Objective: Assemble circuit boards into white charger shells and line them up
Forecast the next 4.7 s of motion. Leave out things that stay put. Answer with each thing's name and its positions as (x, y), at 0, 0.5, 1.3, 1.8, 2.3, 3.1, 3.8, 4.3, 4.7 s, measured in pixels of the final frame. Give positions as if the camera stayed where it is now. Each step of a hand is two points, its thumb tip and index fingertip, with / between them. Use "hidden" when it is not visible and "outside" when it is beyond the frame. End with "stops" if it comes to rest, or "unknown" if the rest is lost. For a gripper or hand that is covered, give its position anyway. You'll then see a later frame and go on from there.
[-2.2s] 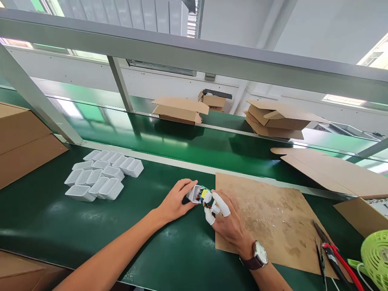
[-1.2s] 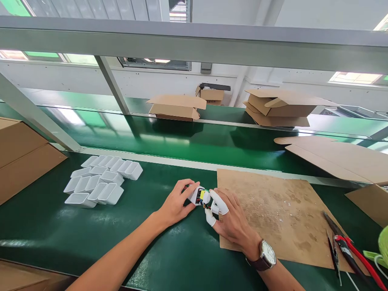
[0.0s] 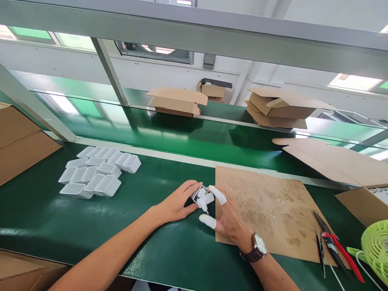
white charger shell: (198, 195) (194, 192) (197, 191) (201, 192) (200, 191) (199, 192) (195, 189) (199, 180) (214, 169)
circuit board with white plug: (204, 198) (196, 187) (199, 184) (197, 186) (197, 186) (200, 177) (202, 177) (200, 172) (216, 162)
left hand: (195, 202)/(203, 183) (190, 194)/(192, 170) (200, 203)/(189, 168) (192, 188)/(196, 178) (192, 188)/(196, 179) (204, 207)/(195, 178) (196, 194)/(194, 174) (198, 186)/(193, 165) (212, 176)/(209, 158)
right hand: (205, 208)/(210, 186) (205, 196)/(196, 185) (209, 196)/(199, 190) (204, 195)/(197, 185) (202, 196)/(200, 186) (206, 186)/(200, 187) (203, 189)/(199, 187) (226, 180)/(220, 176) (225, 181)/(221, 179)

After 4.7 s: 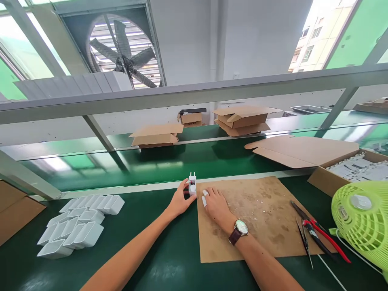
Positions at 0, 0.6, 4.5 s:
left hand: (194, 195)/(188, 179) (181, 212)/(176, 192) (184, 224)/(191, 216)
right hand: (205, 197)/(203, 196) (200, 206)/(197, 207) (184, 233)/(184, 222)

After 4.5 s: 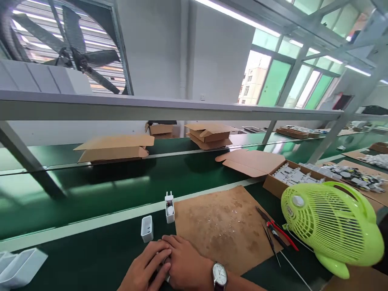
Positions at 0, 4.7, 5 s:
right hand: (161, 274)/(160, 258) (184, 217)/(186, 211) (184, 217)/(186, 212)

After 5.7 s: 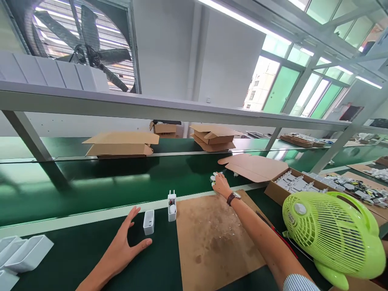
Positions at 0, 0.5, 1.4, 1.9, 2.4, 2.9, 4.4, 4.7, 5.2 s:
white charger shell: (149, 222) (150, 222) (146, 231) (147, 233) (147, 234) (147, 239) (151, 246) stops
circuit board with white plug: (215, 181) (204, 185) (155, 254) (154, 256) (161, 256) (158, 251) (146, 246) (148, 245) (149, 244)
left hand: (145, 230)/(132, 205) (148, 232)/(145, 210) (144, 244)/(146, 221) (145, 247)/(147, 223) (144, 249)/(147, 224) (150, 254)/(147, 225) (151, 251)/(153, 227) stops

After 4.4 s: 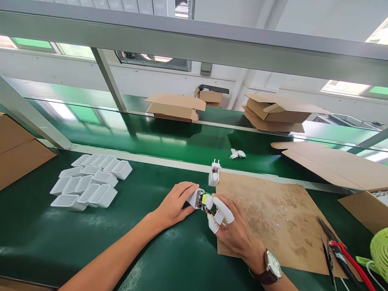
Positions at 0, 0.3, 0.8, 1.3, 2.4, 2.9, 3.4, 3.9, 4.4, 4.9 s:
circuit board with white plug: (207, 202) (207, 202) (208, 202) (207, 201) (205, 208) (207, 209) (206, 207) (194, 192) (195, 194) (193, 199)
circuit board with white plug: (238, 154) (238, 154) (238, 154) (238, 154) (238, 154) (191, 146) (171, 178) stops
left hand: (194, 202)/(200, 185) (195, 202)/(201, 187) (195, 204)/(202, 187) (195, 204)/(202, 186) (201, 223)/(203, 193) (204, 229)/(205, 193) (199, 216)/(202, 191) (189, 196)/(193, 181) (191, 199)/(186, 172) (197, 206)/(188, 174)
right hand: (217, 212)/(212, 196) (217, 212)/(212, 195) (216, 211)/(213, 193) (216, 211)/(213, 193) (223, 156)/(223, 149) (203, 149)/(198, 145) unknown

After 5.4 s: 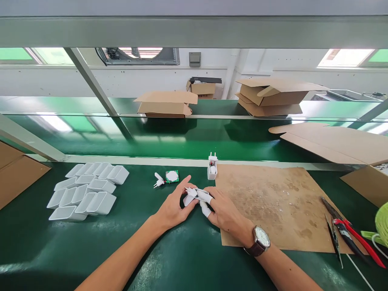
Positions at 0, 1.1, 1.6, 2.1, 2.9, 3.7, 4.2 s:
white charger shell: (198, 198) (199, 199) (203, 200) (194, 200) (203, 169) (204, 173) (204, 173)
circuit board with white plug: (191, 196) (193, 192) (195, 187) (200, 187) (202, 161) stops
circuit board with white plug: (170, 177) (170, 177) (170, 177) (170, 177) (170, 177) (170, 178) (182, 187)
left hand: (195, 199)/(189, 175) (193, 198)/(186, 174) (200, 210)/(192, 183) (200, 208)/(192, 179) (205, 173)/(197, 154) (170, 184)/(168, 166) (184, 176)/(179, 177)
right hand: (204, 201)/(195, 194) (205, 202)/(197, 194) (205, 193)/(197, 196) (200, 202)/(200, 196) (220, 189)/(214, 174) (210, 200)/(207, 202) (210, 202)/(208, 200)

